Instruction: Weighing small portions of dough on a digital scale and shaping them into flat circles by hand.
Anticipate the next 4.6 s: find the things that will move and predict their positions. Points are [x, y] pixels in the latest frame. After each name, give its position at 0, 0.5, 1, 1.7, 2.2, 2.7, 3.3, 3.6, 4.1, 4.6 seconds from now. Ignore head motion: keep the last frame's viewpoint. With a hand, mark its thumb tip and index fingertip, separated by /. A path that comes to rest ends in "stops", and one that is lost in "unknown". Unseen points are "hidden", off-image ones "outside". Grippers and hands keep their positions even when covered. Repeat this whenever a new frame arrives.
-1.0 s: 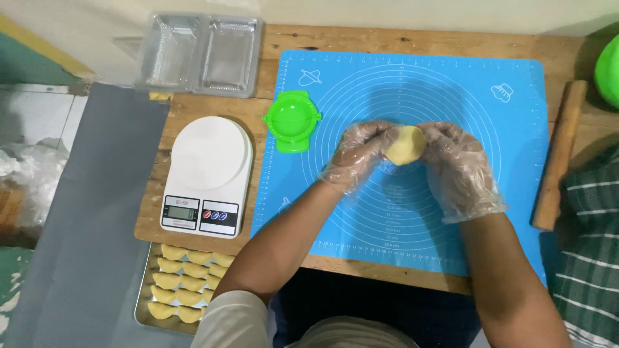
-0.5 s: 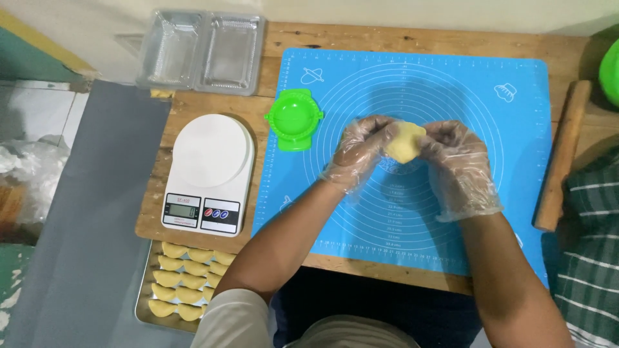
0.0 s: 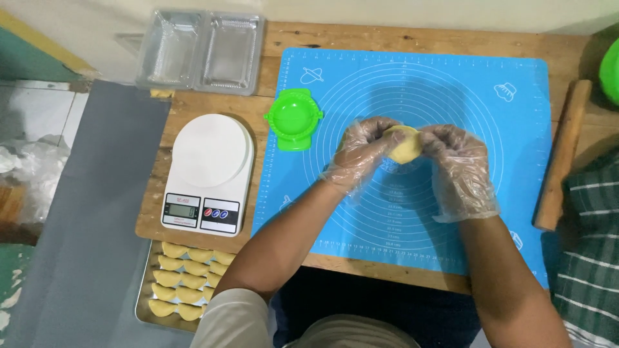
right hand: [412, 128]/[410, 128] [412, 136]/[417, 136] [412, 130]/[424, 121] [416, 131]/[416, 131] [401, 133]/[411, 125] [423, 134]/[419, 136] [403, 139]/[411, 138] [407, 137]/[412, 139] [410, 128]/[409, 132] [403, 144]/[409, 128]

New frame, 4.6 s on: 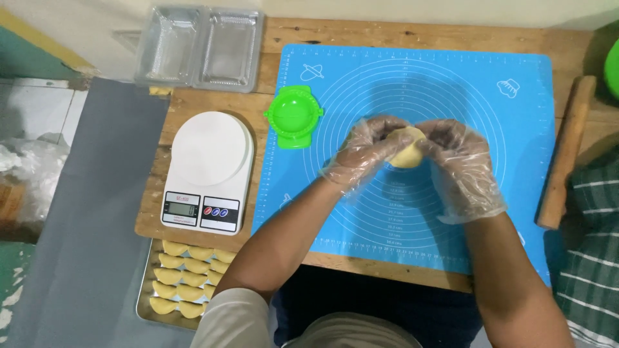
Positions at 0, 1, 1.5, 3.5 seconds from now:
flattened yellow dough piece: [406, 147] [403, 131] [408, 140] [390, 147]
left hand: [414, 132]/[414, 130] [401, 125]/[390, 112] [405, 127]/[401, 125] [346, 94]/[355, 95]
right hand: [405, 141]/[412, 126] [395, 143]/[415, 124] [402, 147]/[421, 130] [531, 23]/[488, 66]

